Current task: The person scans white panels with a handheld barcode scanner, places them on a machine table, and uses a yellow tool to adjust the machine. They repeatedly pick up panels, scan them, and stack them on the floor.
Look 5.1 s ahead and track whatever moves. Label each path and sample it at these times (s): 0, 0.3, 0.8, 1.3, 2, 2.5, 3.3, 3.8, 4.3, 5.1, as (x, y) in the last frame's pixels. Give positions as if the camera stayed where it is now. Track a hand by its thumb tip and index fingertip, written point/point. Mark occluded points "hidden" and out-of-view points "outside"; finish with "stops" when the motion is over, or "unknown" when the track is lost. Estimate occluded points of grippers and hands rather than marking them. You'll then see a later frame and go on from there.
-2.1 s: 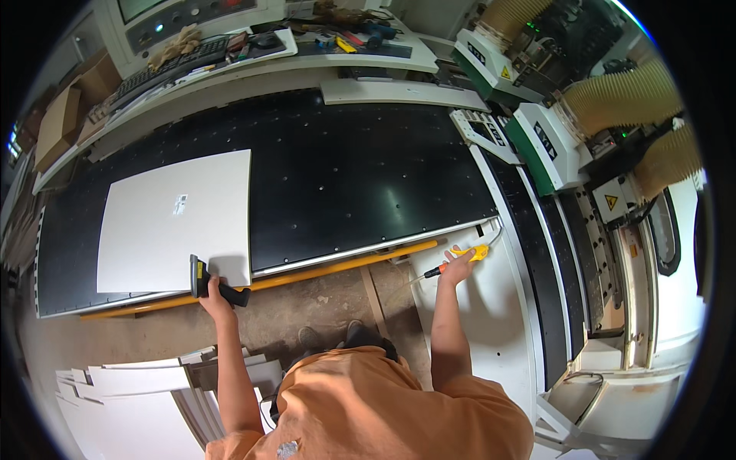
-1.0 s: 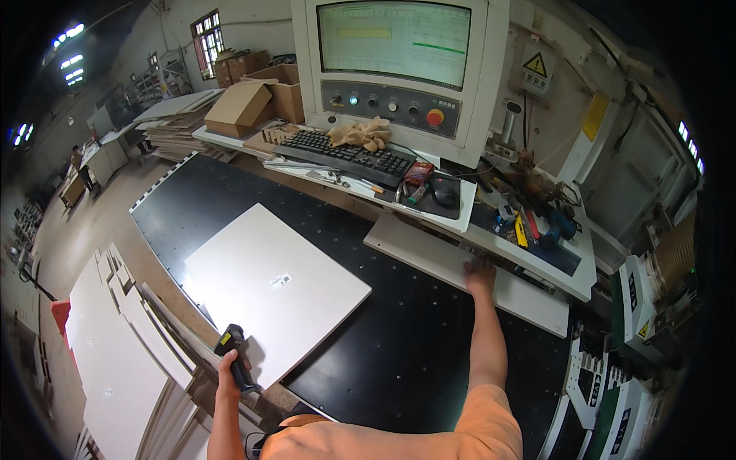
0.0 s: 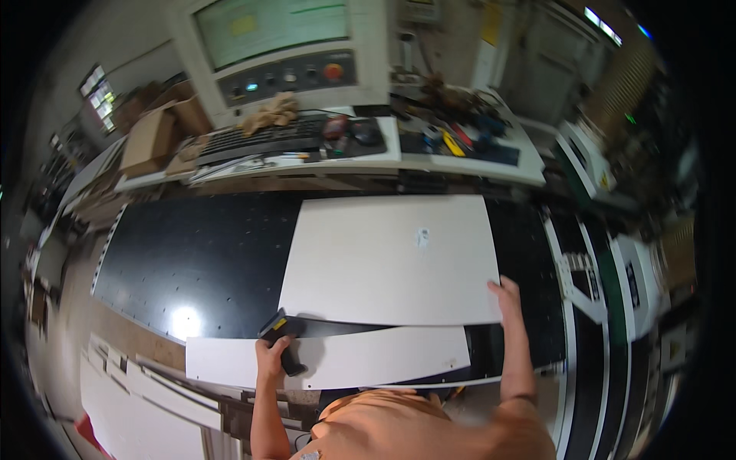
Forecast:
black handheld barcode scanner: (279, 335) (273, 328) (290, 327) (346, 321) (342, 329) (368, 376) outside outside hidden hidden
white rectangular panel with label: (393, 260) (444, 254) (475, 238) (511, 238) (507, 242) (498, 251) hidden hidden hidden hidden
long narrow white panel: (328, 358) (341, 355) (360, 355) (401, 354) (407, 353) (390, 348) outside outside outside hidden
left hand: (287, 339)/(290, 336) (280, 331)/(280, 332) (296, 329)/(292, 338) (355, 324)/(356, 324) (351, 337)/(350, 337) (377, 386)/(382, 381) outside outside unknown
right hand: (489, 284)/(485, 281) (462, 292)/(479, 267) (437, 290)/(457, 254) (487, 289)/(499, 258) (496, 283)/(508, 253) (454, 354)/(461, 329) outside outside outside unknown

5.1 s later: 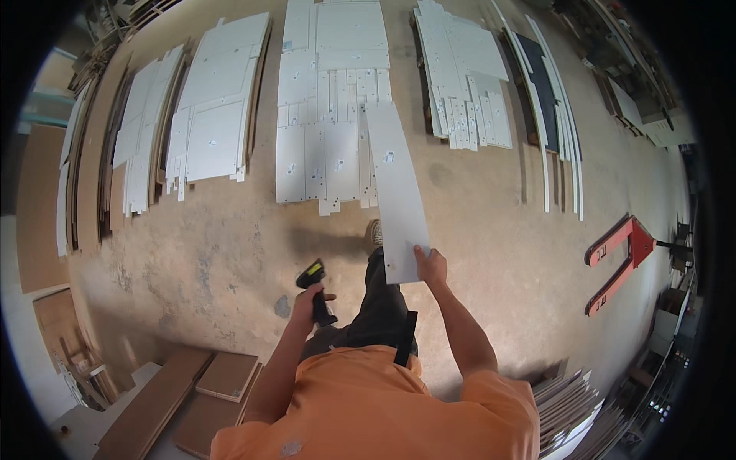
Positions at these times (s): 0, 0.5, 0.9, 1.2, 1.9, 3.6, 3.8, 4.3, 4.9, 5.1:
black handheld barcode scanner: (313, 283) (310, 296) (317, 284) (327, 267) (407, 360) outside outside outside outside outside
long narrow white panel: (397, 184) (379, 132) (377, 128) (377, 132) (377, 132) hidden hidden hidden hidden hidden
left hand: (319, 285)/(324, 288) (317, 299)/(321, 306) (326, 285)/(331, 296) (335, 277)/(339, 286) (407, 367)/(399, 364) outside outside outside outside outside
right hand: (417, 246)/(426, 259) (398, 172)/(405, 186) (377, 203)/(381, 205) (367, 224)/(369, 226) unknown

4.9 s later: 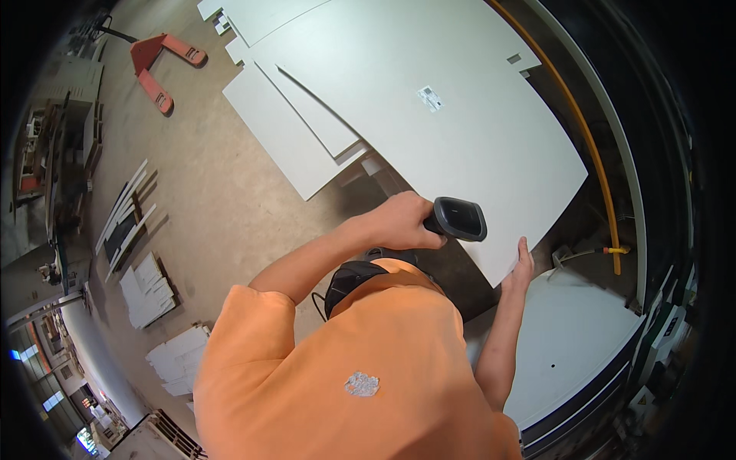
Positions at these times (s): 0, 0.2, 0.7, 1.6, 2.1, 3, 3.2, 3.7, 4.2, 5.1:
black handheld barcode scanner: (453, 220) (424, 182) (405, 138) (367, 160) (441, 213) (552, 154) (557, 128) (567, 136) (579, 155) (611, 167)
large white panel with label: (443, 109) (444, 122) (461, 126) (502, 67) (629, 155) (670, 199) (672, 186) (685, 214) (646, 192) (665, 201)
left hand: (434, 241)/(429, 230) (402, 205)/(402, 187) (390, 164)/(378, 160) (380, 169)/(375, 170) (453, 223)/(451, 216) (558, 177)/(554, 167) (562, 145)/(560, 141) (573, 145)/(564, 147) (582, 166)/(574, 163) (614, 181)/(608, 175)
right hand: (523, 237)/(513, 233) (532, 255)/(522, 250) (524, 259)/(516, 257) (531, 242)/(517, 245) (592, 288)/(579, 280) (590, 352)/(582, 343) (604, 343)/(593, 339) (600, 284)/(589, 282) (605, 272)/(608, 271) unknown

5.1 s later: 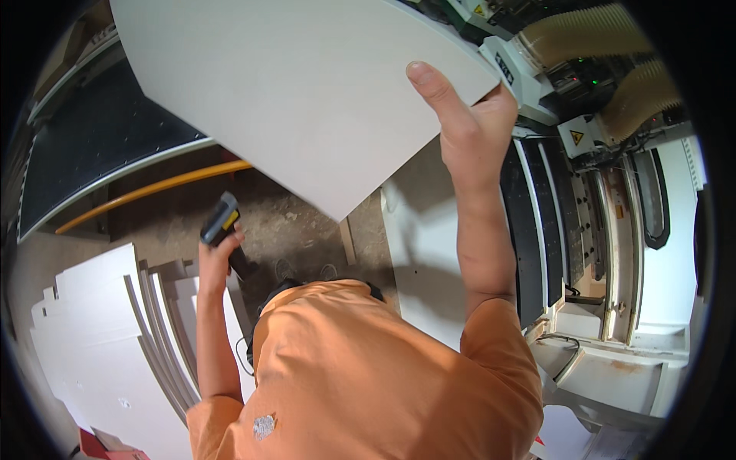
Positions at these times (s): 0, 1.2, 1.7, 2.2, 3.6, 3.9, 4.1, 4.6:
black handheld barcode scanner: (223, 225) (190, 331) (258, 296) (174, 310) (83, 282) (115, 210) (123, 203) (112, 209)
yellow air blow gun: (361, 152) (361, 152) (361, 152) (361, 152) (361, 152) (361, 152) (361, 152) (371, 170)
large white panel with label: (305, 80) (244, 176) (223, 196) (197, 186) (177, 147) (140, 134) (123, 137) (109, 142)
left hand: (238, 231)/(236, 220) (196, 330)/(197, 326) (273, 302)/(266, 285) (180, 313)/(179, 303) (76, 276)/(82, 272) (117, 208)/(131, 210) (125, 200)/(133, 201) (111, 205)/(119, 207)
right hand: (418, 67)/(426, 59) (357, 258)/(351, 269) (310, 281)/(311, 291) (299, 156)/(295, 162) (261, 147)/(264, 165) (208, 186)/(218, 202) (272, 196)/(276, 201) (370, 178)/(372, 177)

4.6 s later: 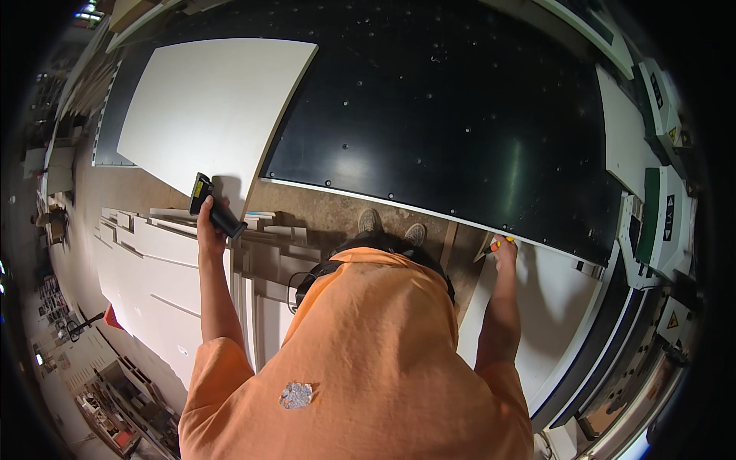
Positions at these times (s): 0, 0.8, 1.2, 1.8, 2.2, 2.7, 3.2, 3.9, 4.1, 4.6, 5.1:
black handheld barcode scanner: (209, 201) (207, 185) (198, 209) (214, 192) (155, 273) (119, 323) (119, 323) (108, 322) (105, 322) (103, 314) (97, 308)
yellow air blow gun: (503, 242) (471, 277) (487, 261) (510, 220) (480, 215) (462, 196) (465, 196) (464, 198) (463, 198) (473, 199) (474, 207)
large white panel with label: (209, 117) (208, 103) (204, 111) (198, 121) (175, 142) (154, 167) (152, 164) (141, 163) (139, 162) (132, 152) (118, 159)
left hand: (209, 198)/(218, 197) (206, 179)/(212, 177) (197, 203)/(209, 203) (212, 181)/(223, 177) (148, 265)/(154, 259) (110, 321)/(115, 311) (108, 322)/(115, 312) (96, 322)/(103, 310) (93, 323)/(99, 312) (92, 313)/(97, 301) (85, 306)/(87, 294)
right hand: (497, 237)/(499, 235) (478, 282)/(454, 281) (492, 270)/(466, 263) (515, 226)/(493, 222) (490, 231)/(470, 225) (475, 213)/(456, 205) (476, 213)/(458, 205) (476, 214)/(457, 205) (474, 216)/(456, 206) (483, 215)/(463, 204) (486, 219)/(465, 208)

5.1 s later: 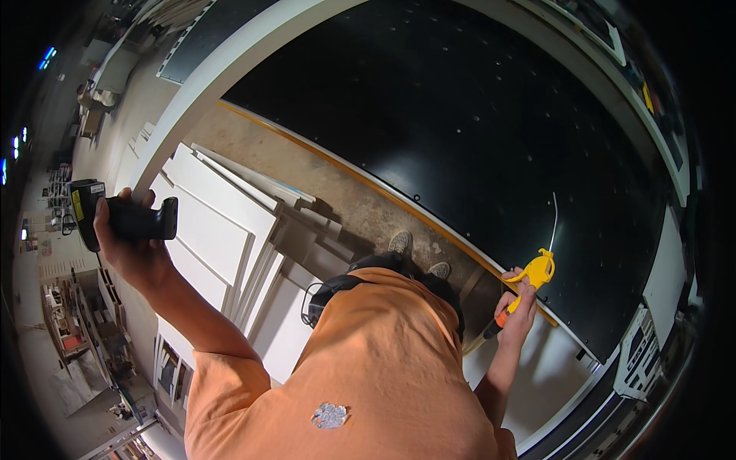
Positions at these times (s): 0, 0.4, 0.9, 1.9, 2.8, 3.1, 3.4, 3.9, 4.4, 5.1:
black handheld barcode scanner: (113, 216) (117, 213) (255, 186) (312, 105) (313, 74) (314, 73) (326, 95) (301, 82) (311, 88) (310, 87)
yellow air blow gun: (537, 271) (540, 271) (540, 264) (580, 320) (558, 376) (557, 376) (549, 396) (548, 351) (489, 303) (576, 355)
large white panel with label: (213, 69) (208, 75) (273, 105) (323, 71) (349, 46) (350, 48) (359, 51) (306, 56) (297, 66) (295, 67)
left hand: (101, 208)/(108, 195) (103, 203)/(113, 191) (261, 174)/(269, 170) (319, 102)/(326, 110) (319, 69)/(323, 74) (317, 70)/(317, 67) (311, 71)/(314, 70) (307, 75)/(313, 85) (318, 82)/(322, 91) (316, 82)/(321, 89)
right hand: (536, 285)/(518, 268) (537, 285)/(520, 268) (538, 278)/(519, 265) (571, 322)/(558, 317) (552, 373)/(542, 365) (551, 375)/(540, 365) (544, 394)/(537, 383) (542, 365)/(527, 353) (490, 321)/(470, 321) (578, 348)/(569, 342)

